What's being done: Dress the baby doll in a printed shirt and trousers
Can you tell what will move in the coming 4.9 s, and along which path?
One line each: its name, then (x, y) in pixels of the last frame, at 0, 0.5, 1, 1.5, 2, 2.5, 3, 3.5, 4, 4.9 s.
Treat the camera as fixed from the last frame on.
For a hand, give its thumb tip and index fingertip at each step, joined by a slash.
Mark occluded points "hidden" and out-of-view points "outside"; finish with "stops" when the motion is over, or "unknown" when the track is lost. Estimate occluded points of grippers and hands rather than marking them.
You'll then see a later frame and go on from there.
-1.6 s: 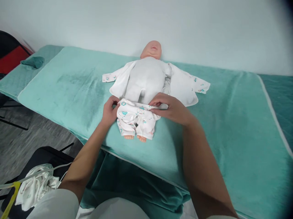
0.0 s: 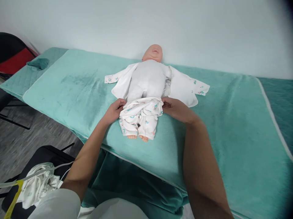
printed baby trousers: (141, 115) (142, 114) (142, 114) (143, 113) (141, 113) (140, 112) (143, 114) (141, 110) (141, 107) (143, 103)
left hand: (127, 106)/(127, 105) (134, 112)/(132, 106) (135, 110)/(137, 106) (134, 107)/(136, 107) unknown
right hand: (158, 110)/(159, 109) (155, 111)/(152, 111) (149, 113)/(149, 113) (149, 112)/(149, 114) (146, 113)/(146, 113) (148, 112)/(147, 114) (163, 103)/(162, 104) (164, 98)/(163, 96) (160, 93)/(164, 91) (161, 76)/(164, 80)

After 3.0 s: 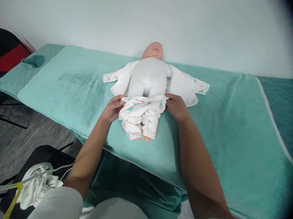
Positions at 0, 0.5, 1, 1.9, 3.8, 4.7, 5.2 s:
printed baby trousers: (142, 114) (141, 110) (141, 107) (142, 103) (148, 99) (147, 95) (147, 95)
left hand: (124, 102)/(124, 101) (128, 89)/(124, 92) (132, 81)/(130, 82) (139, 72)/(135, 74) (134, 69)/(140, 64) (132, 87)/(132, 82) (137, 85)/(138, 82)
right hand: (163, 102)/(162, 103) (163, 97)/(163, 95) (160, 92)/(164, 90) (161, 74)/(164, 78) (159, 67)/(155, 65) (157, 81)/(158, 85) (155, 87)/(157, 87)

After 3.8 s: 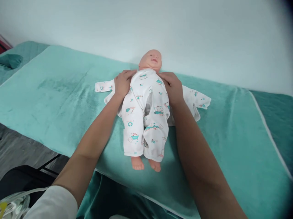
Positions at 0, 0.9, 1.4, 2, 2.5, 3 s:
left hand: (131, 78)/(138, 73) (130, 100)/(129, 94) (136, 101)/(137, 95) (128, 97)/(134, 96) (130, 98)/(134, 98) (131, 98)/(135, 98)
right hand: (159, 79)/(154, 76) (159, 97)/(159, 100) (156, 103)/(158, 102) (159, 107)/(158, 101) (157, 105)/(155, 100) (160, 103)/(154, 100)

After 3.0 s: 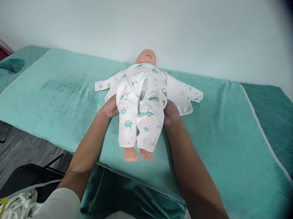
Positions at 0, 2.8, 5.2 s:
left hand: (129, 94)/(132, 94) (128, 94)/(134, 92) (128, 85)/(133, 83)
right hand: (154, 97)/(150, 95) (150, 98)/(153, 99) (160, 84)/(155, 86)

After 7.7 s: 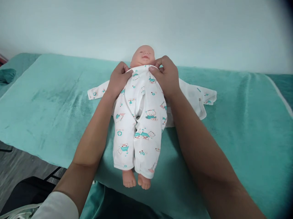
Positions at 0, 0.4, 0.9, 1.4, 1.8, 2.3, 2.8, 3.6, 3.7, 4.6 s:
printed baby trousers: (139, 117) (139, 117) (137, 118) (137, 123) (136, 123) (133, 131) (136, 124) (135, 131) (136, 128) (138, 126)
left hand: (132, 69)/(126, 73) (132, 68)/(124, 72) (121, 88)/(122, 82) (113, 154)/(115, 148) (117, 166)/(119, 160) (110, 174)/(110, 176) (109, 166)/(112, 165) (110, 165)/(114, 160) (112, 169)/(117, 163) (135, 72)/(133, 73)
right hand: (149, 67)/(153, 71) (149, 67)/(150, 69) (143, 93)/(140, 81) (132, 168)/(128, 157) (132, 167)/(127, 164) (128, 185)/(123, 192) (148, 170)/(147, 170) (152, 195)/(152, 204) (159, 173)/(157, 177) (153, 82)/(156, 83)

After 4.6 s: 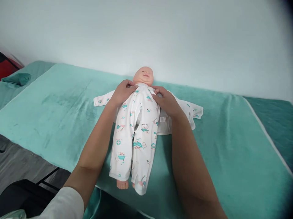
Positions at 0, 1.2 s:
left hand: (137, 86)/(135, 86) (130, 87)/(134, 86)
right hand: (151, 95)/(153, 96) (152, 89)/(148, 87)

